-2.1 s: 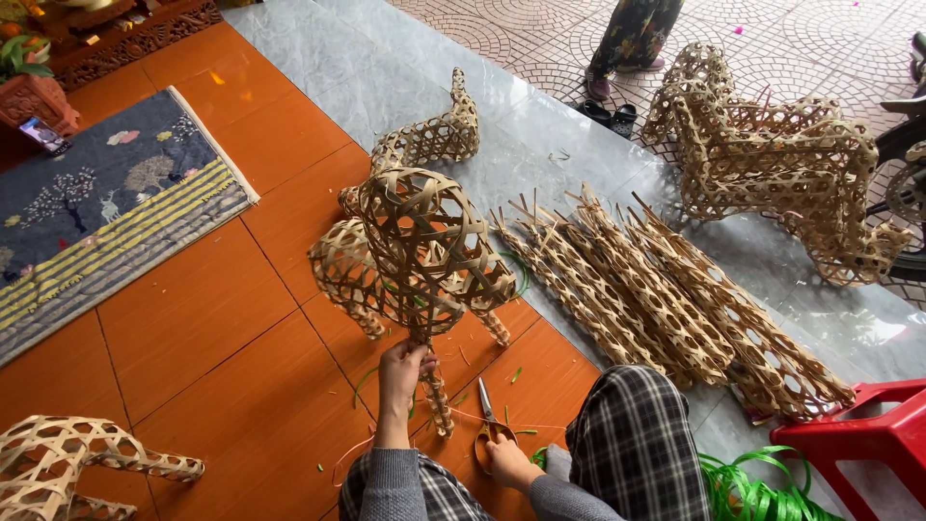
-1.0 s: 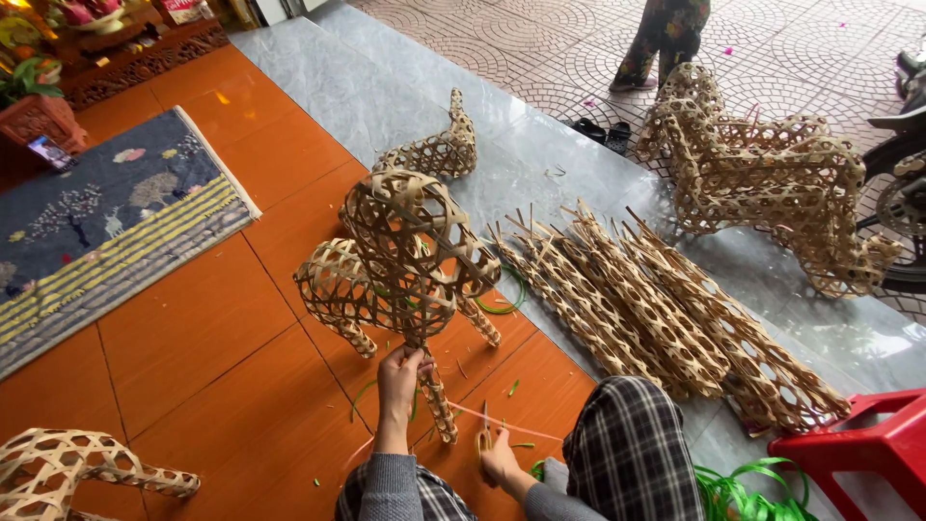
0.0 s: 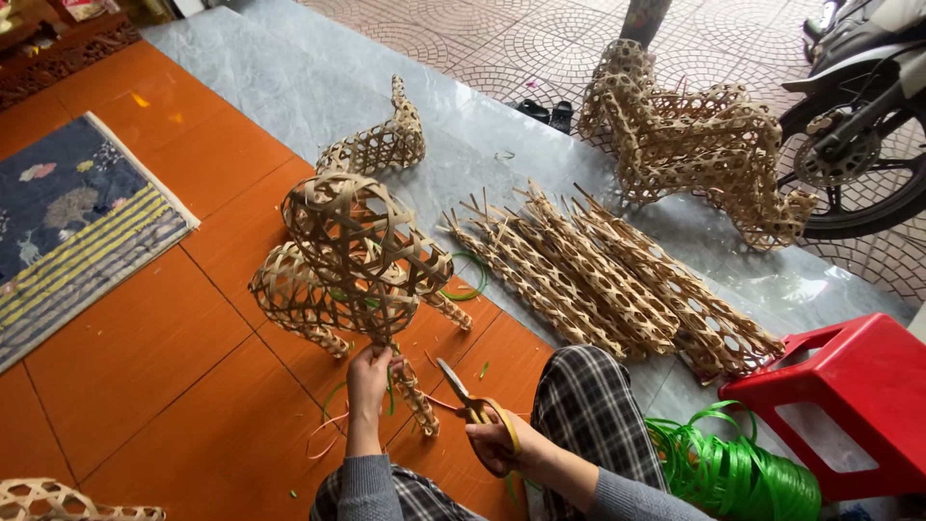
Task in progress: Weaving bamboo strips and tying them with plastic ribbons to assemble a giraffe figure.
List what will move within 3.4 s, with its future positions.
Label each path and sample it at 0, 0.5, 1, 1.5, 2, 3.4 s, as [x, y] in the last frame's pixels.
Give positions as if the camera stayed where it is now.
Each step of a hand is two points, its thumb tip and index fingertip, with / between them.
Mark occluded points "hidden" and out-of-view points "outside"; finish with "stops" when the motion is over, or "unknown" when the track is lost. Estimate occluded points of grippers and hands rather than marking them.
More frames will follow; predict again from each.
yellow-handled scissors: [475, 410] [451, 393] [450, 383] [441, 373] [435, 368] [541, 363]
left hand: [389, 349]/[399, 357] [388, 355]/[389, 360] [386, 358]/[389, 361] [386, 361]/[392, 365] [386, 363]/[391, 364] [433, 376]/[432, 384]
right hand: [466, 429]/[453, 418] [446, 415]/[443, 405] [443, 393]/[441, 389] [440, 385]/[433, 386] [439, 379]/[431, 381] [550, 365]/[551, 363]

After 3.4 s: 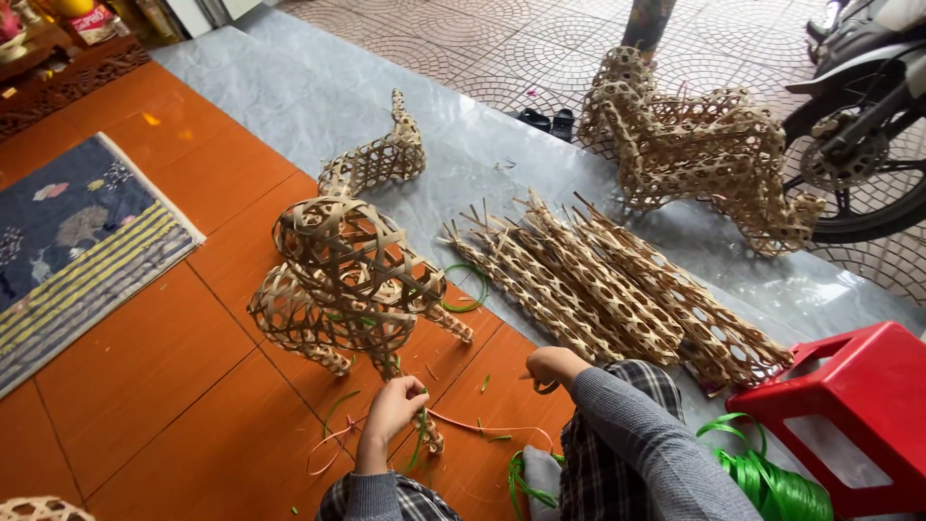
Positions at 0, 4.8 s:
yellow-handled scissors: [540, 378] [527, 351]
left hand: [427, 395]/[425, 404] [272, 497]/[277, 497]
right hand: [548, 380]/[550, 378] [449, 401]/[454, 403]

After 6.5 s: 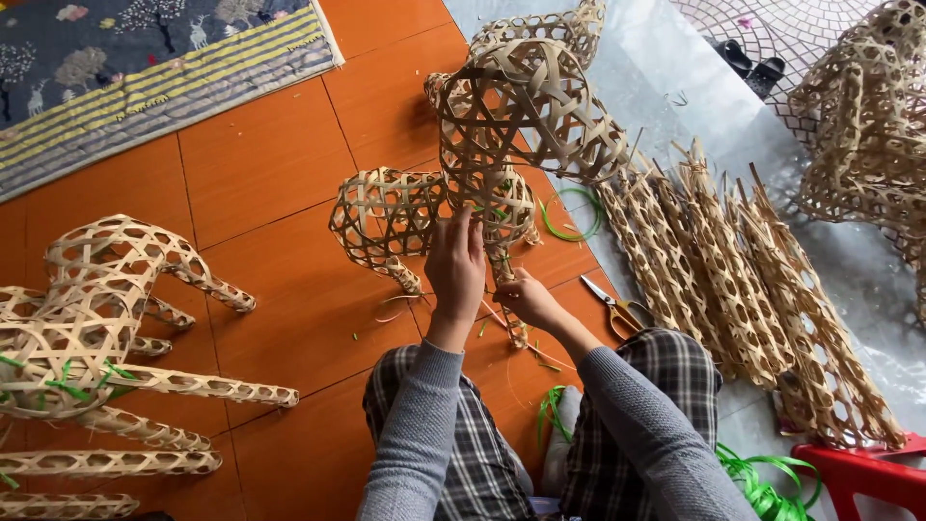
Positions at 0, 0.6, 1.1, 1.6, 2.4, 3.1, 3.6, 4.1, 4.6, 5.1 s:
short green plastic ribbon: [502, 268] [501, 265] [495, 194] [498, 206] [503, 226] [512, 214] [528, 276] [517, 194] [497, 215] [505, 229]
left hand: [477, 225]/[470, 208] [492, 201]/[493, 203] [499, 202]/[501, 193] [502, 199]/[506, 200] [494, 206]/[504, 228] [484, 207]/[503, 212] [478, 214]/[475, 214] [475, 220]/[470, 230] [499, 242]/[491, 251] [506, 226]/[504, 220]
right hand: [493, 298]/[492, 296] [494, 299]/[494, 300] [508, 222]/[490, 208] [505, 236]/[490, 224] [519, 221]/[516, 219] [494, 215]/[481, 206] [478, 207]/[474, 206] [486, 215]/[484, 209] [488, 215]/[489, 208] [513, 231]/[519, 194]

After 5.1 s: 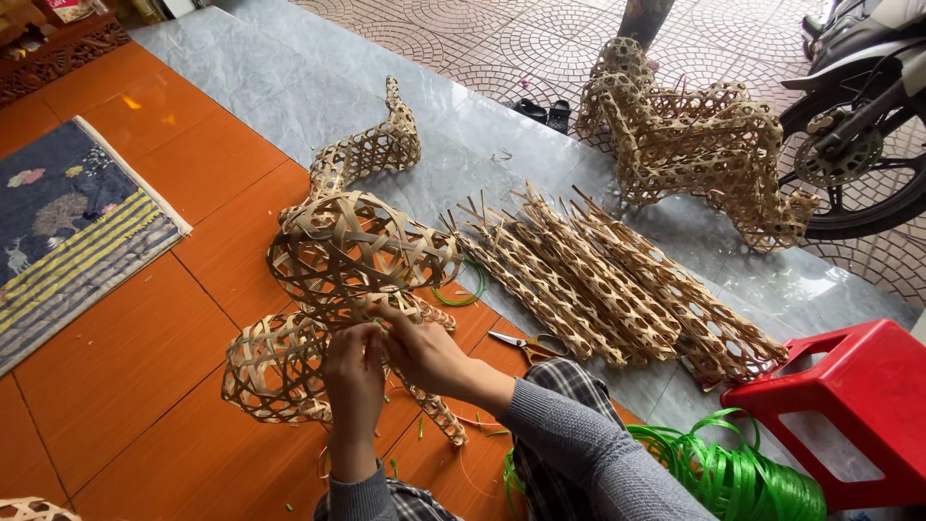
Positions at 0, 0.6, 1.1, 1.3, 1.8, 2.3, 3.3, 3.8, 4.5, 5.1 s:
short green plastic ribbon: [379, 340] [362, 400] [412, 410] [376, 418] [371, 421] [360, 421] [386, 404] [456, 336] [388, 326] [379, 332]
left hand: [379, 337]/[376, 331] [380, 342]/[377, 340] [367, 343]/[380, 348] [368, 331]/[373, 333] [376, 351]/[370, 343] [382, 358]/[378, 361] [397, 335]/[395, 343] [389, 344]/[388, 340] [375, 339]/[371, 331] [373, 341]/[352, 330]
right hand: [387, 339]/[377, 305] [387, 328]/[378, 329] [378, 334]/[364, 329] [382, 330]/[358, 326] [383, 344]/[382, 338] [391, 315]/[403, 326] [388, 329]/[387, 328] [393, 357]/[395, 357] [387, 349]/[380, 347] [383, 351]/[376, 345]

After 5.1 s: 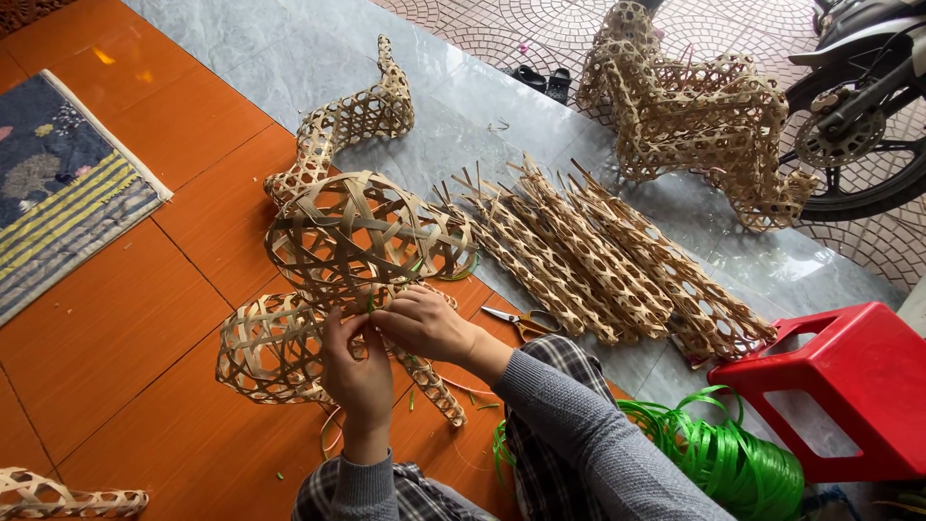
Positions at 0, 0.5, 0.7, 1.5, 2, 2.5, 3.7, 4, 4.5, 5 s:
woven bamboo giraffe figure: [347, 289] [347, 291] [347, 291] [357, 292] [358, 294] [360, 294] [357, 291] [355, 273] [345, 261] [346, 260]
short green plastic ribbon: [373, 307] [421, 354] [415, 355] [393, 326] [398, 357] [407, 392] [425, 422] [403, 382] [386, 350] [383, 343]
left hand: [367, 315]/[345, 304] [376, 321]/[366, 319] [375, 323]/[369, 323] [380, 326]/[379, 322] [393, 319]/[383, 327] [393, 319]/[385, 327] [389, 316]/[385, 324] [371, 309]/[367, 315] [359, 307]/[359, 315] [360, 310]/[365, 310]
right hand: [378, 327]/[371, 320] [374, 324]/[363, 323] [374, 324]/[365, 321] [400, 354]/[410, 362] [402, 403]/[424, 402] [412, 427]/[436, 428] [458, 421]/[462, 410] [437, 415]/[422, 401] [483, 382]/[482, 382] [529, 354]/[524, 329]

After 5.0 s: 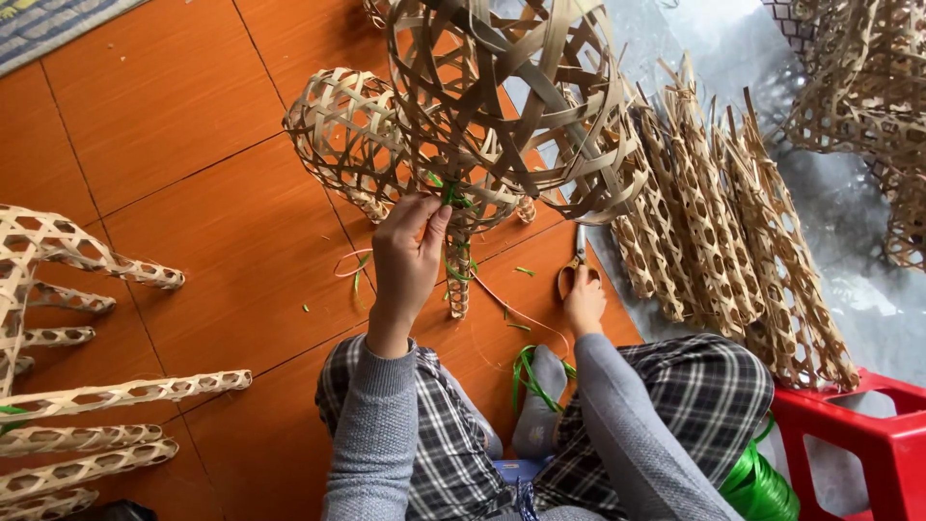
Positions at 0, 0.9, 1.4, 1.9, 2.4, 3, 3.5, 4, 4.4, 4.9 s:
yellow-handled scissors: [580, 260] [510, 331] [491, 258] [550, 291] [591, 282] [584, 303] stops
woven bamboo giraffe figure: [456, 145] [451, 154] [458, 154] [459, 148] [459, 148] [459, 148] [454, 139] [464, 169] [479, 170] [474, 170]
short green plastic ribbon: [459, 258] [433, 295] [439, 292] [432, 279] [440, 299] [500, 287] [539, 196] [611, 242] hidden hidden
left hand: [445, 209]/[450, 210] [445, 209]/[452, 213] [432, 210]/[447, 200] [426, 213]/[434, 213] [429, 224]/[436, 228] [485, 297]/[496, 301] [475, 283]/[450, 271] [424, 256]/[405, 232] [444, 246]/[417, 232] [440, 247]/[411, 226]
right hand: [576, 292]/[583, 267] [515, 328]/[500, 298] [487, 250]/[465, 245] [537, 285]/[526, 289] [582, 278]/[583, 274] [500, 294]/[508, 308] [519, 205]/[536, 176] [517, 237]/[518, 230] [510, 250]/[505, 237] [499, 245]/[503, 249]

